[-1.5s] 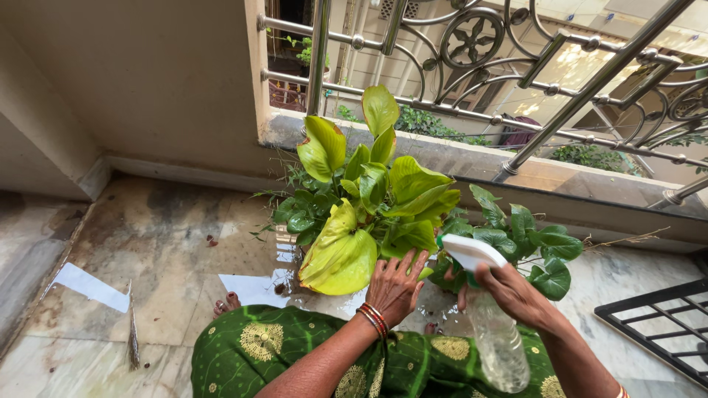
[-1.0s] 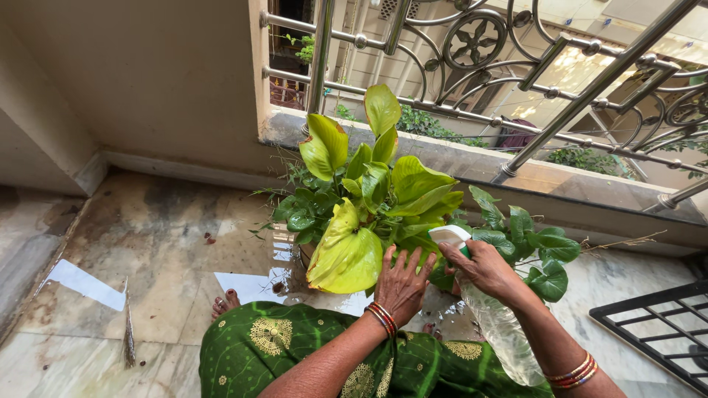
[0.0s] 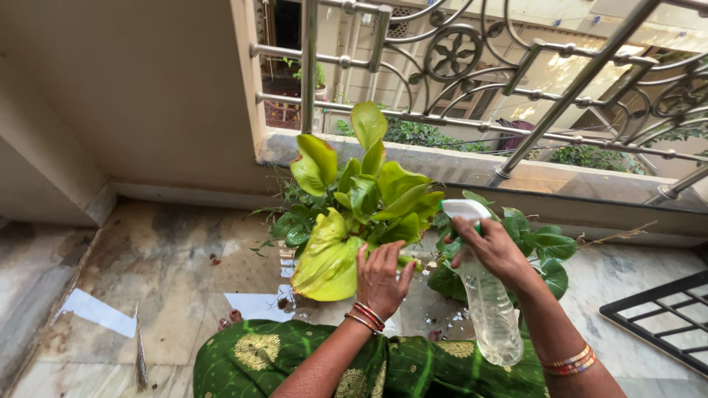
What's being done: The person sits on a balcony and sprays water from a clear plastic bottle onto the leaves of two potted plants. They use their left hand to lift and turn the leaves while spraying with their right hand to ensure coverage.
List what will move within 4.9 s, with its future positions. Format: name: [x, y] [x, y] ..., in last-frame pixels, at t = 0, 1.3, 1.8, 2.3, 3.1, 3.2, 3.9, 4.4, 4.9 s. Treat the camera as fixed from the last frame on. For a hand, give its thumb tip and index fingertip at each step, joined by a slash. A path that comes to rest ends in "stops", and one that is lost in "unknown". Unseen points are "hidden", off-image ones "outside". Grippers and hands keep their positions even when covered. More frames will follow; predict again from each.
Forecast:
clear plastic spray bottle: [485, 287] [489, 277] [476, 283] [483, 273] [484, 263] [489, 261] [530, 281] [524, 288] [510, 272]
left hand: [413, 263]/[400, 241] [411, 221]/[414, 220] [419, 232]/[425, 228] [427, 229]/[440, 231] [428, 207]/[422, 182] [451, 220]/[442, 193] [496, 262]/[498, 237] [495, 280]/[487, 255] [481, 247]/[476, 221]
right hand: [455, 220]/[449, 237] [479, 234]/[457, 235] [449, 230]/[448, 246] [463, 214]/[456, 233] [487, 211]/[463, 212] [497, 210]/[474, 212] [517, 235]/[500, 236] [496, 242]/[494, 255] [513, 226]/[484, 227]

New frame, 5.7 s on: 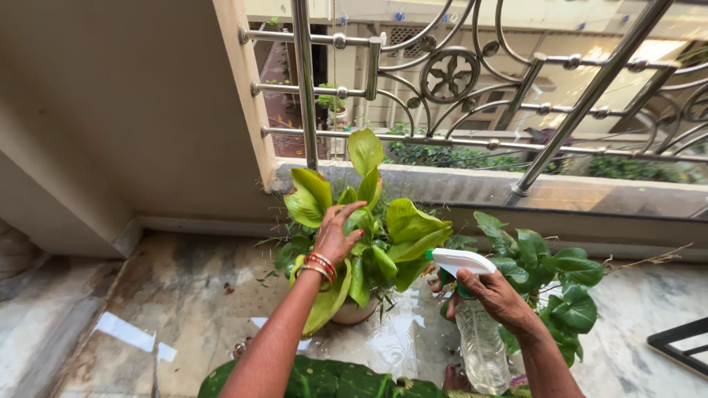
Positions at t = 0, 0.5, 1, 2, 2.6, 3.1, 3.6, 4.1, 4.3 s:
clear plastic spray bottle: [476, 324] [428, 281] [418, 269] [446, 259] [419, 282] [426, 280] [417, 285] stops
left hand: [363, 234]/[365, 201] [350, 231]/[345, 208] [346, 234]/[334, 210] [393, 276]/[397, 247] [360, 266]/[379, 270] [363, 265]/[376, 265] [373, 269]/[374, 270] [332, 264]/[329, 253] [336, 275]/[333, 253]
right hand: [460, 272]/[440, 265] [394, 211]/[387, 238] [353, 210]/[368, 236] [390, 204]/[400, 222] [356, 242]/[373, 253] [364, 233]/[379, 243] [358, 246]/[375, 251] [356, 256]/[377, 259] [358, 267]/[379, 266]

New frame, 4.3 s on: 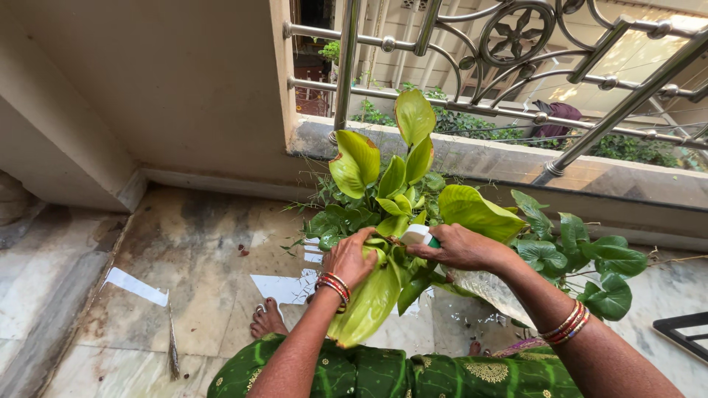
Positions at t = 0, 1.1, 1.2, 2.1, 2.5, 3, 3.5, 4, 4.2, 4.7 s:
clear plastic spray bottle: [473, 279] [460, 226] [454, 213] [429, 192] [445, 202] [479, 203] [494, 212] [499, 223] [494, 219] [457, 207]
left hand: [374, 254]/[371, 229] [360, 181]/[326, 163] [365, 180]/[345, 156] [365, 185]/[352, 159] [374, 187]/[360, 162] [364, 179]/[340, 163] [380, 185]/[380, 170] [400, 185]/[410, 141] [399, 196]/[396, 166] [373, 177]/[363, 177]
right hand: [411, 250]/[428, 249] [426, 148]/[413, 166] [424, 138]/[413, 155] [373, 130]/[376, 143] [392, 143]/[390, 155] [423, 149]/[427, 166] [445, 146]/[444, 157] [453, 160]/[448, 168] [445, 156]/[440, 167] [397, 150]/[402, 166]

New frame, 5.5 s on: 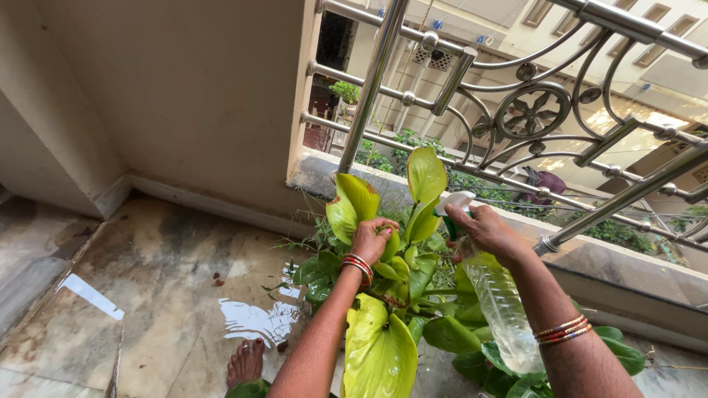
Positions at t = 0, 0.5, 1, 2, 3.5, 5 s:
clear plastic spray bottle: [490, 285] [491, 288] [500, 286] [483, 242] [476, 290] [470, 288]
left hand: [393, 229]/[397, 225] [422, 232]/[414, 211] [416, 206]/[398, 197] [418, 192]/[419, 192] [339, 228]/[340, 223] [399, 280]/[397, 263]
right hand: [448, 206]/[447, 225] [448, 210]/[444, 230] [462, 210]/[454, 225] [455, 157]/[449, 176] [427, 216]/[430, 226] [414, 227]/[423, 234]

